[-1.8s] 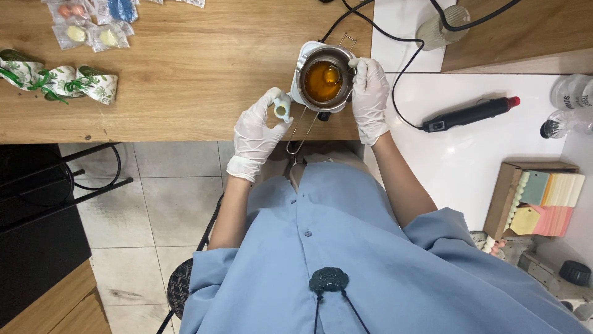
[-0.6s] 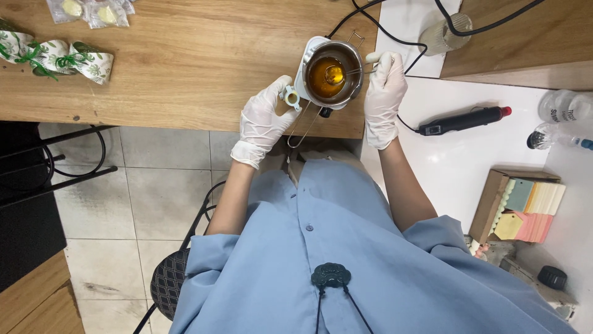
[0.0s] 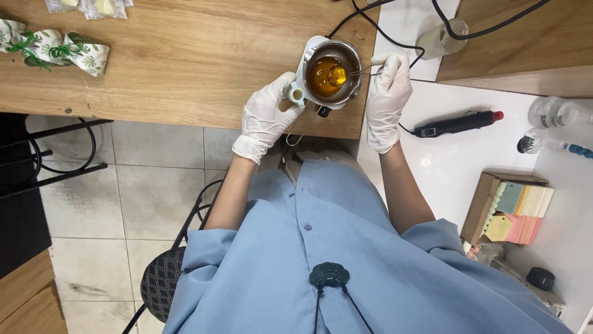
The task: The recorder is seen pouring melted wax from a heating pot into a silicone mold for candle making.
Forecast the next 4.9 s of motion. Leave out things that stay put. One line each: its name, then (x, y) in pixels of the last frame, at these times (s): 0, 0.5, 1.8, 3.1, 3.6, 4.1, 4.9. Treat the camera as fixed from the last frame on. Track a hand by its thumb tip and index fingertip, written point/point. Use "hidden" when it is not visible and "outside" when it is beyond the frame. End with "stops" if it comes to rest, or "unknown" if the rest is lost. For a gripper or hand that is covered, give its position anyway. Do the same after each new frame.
right hand: (390, 58)/(376, 63) (388, 58)/(376, 62) (369, 59)/(360, 64) (365, 60)/(354, 66) (360, 66)/(355, 67) (367, 66)/(357, 71) (396, 56)/(378, 61)

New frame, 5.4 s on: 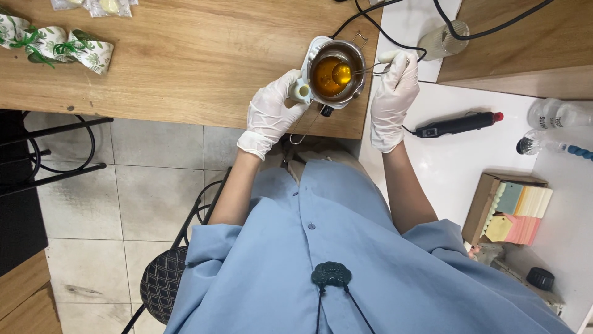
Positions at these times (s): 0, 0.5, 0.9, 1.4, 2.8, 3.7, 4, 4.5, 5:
metal spoon with wire handle: (359, 71) (347, 78) (333, 83) (331, 82) (349, 66) (359, 57) (355, 61) (349, 74) (351, 73)
left hand: (309, 102)/(305, 76) (308, 103)/(303, 76) (309, 102)/(304, 75) (308, 103)/(303, 75) (309, 103)/(303, 74) (302, 111)/(291, 77) stops
right hand: (400, 56)/(384, 63) (384, 59)/(370, 64) (366, 60)/(353, 66) (356, 63)/(347, 70) (395, 50)/(377, 56) (377, 55)/(371, 52) (367, 62)/(363, 56) (371, 67)/(362, 63) (382, 64)/(370, 64)

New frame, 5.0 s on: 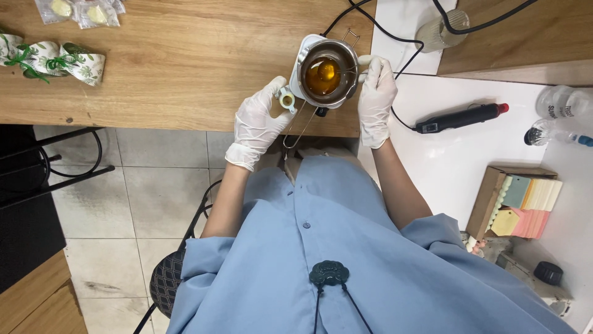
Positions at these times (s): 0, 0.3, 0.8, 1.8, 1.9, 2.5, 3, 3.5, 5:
metal spoon with wire handle: (343, 71) (348, 69) (350, 73) (351, 76) (350, 76) (322, 86) (316, 86) (309, 92) (346, 59)
left hand: (294, 110)/(282, 79) (301, 106)/(292, 80) (302, 105)/(294, 78) (303, 106)/(294, 80) (302, 106)/(294, 81) (300, 107)/(293, 79) (300, 105)/(291, 79) (299, 105)/(294, 82) (294, 110)/(282, 77)
right hand: (373, 60)/(362, 61) (383, 58)/(369, 61) (389, 58)/(374, 64) (392, 61)/(374, 67) (391, 60)/(374, 68) (360, 68)/(347, 72) (347, 72)/(337, 77) (332, 93)/(326, 92) (364, 54)/(357, 52)

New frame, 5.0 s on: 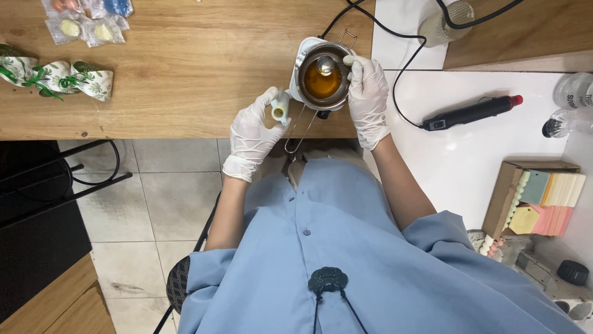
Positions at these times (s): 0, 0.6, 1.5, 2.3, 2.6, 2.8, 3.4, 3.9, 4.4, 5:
metal spoon with wire handle: (336, 68) (335, 73) (334, 80) (326, 94) (308, 102) (301, 105) (291, 108) (301, 103) (327, 80) (319, 86)
right hand: (354, 62)/(347, 61) (349, 65)/(344, 64) (364, 65)/(354, 67) (360, 78)/(347, 81) (345, 82)/(332, 85) (332, 86)/(322, 90) (318, 103)/(311, 106) (333, 91)/(323, 97) (348, 68)/(341, 68) (338, 71)/(331, 74)

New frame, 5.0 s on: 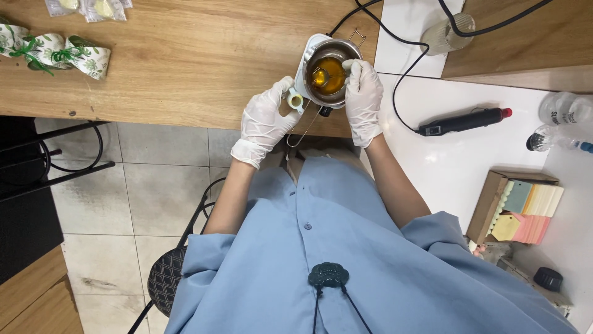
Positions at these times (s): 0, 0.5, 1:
right hand: (353, 63)/(346, 65) (367, 61)/(356, 63) (351, 67)/(347, 66)

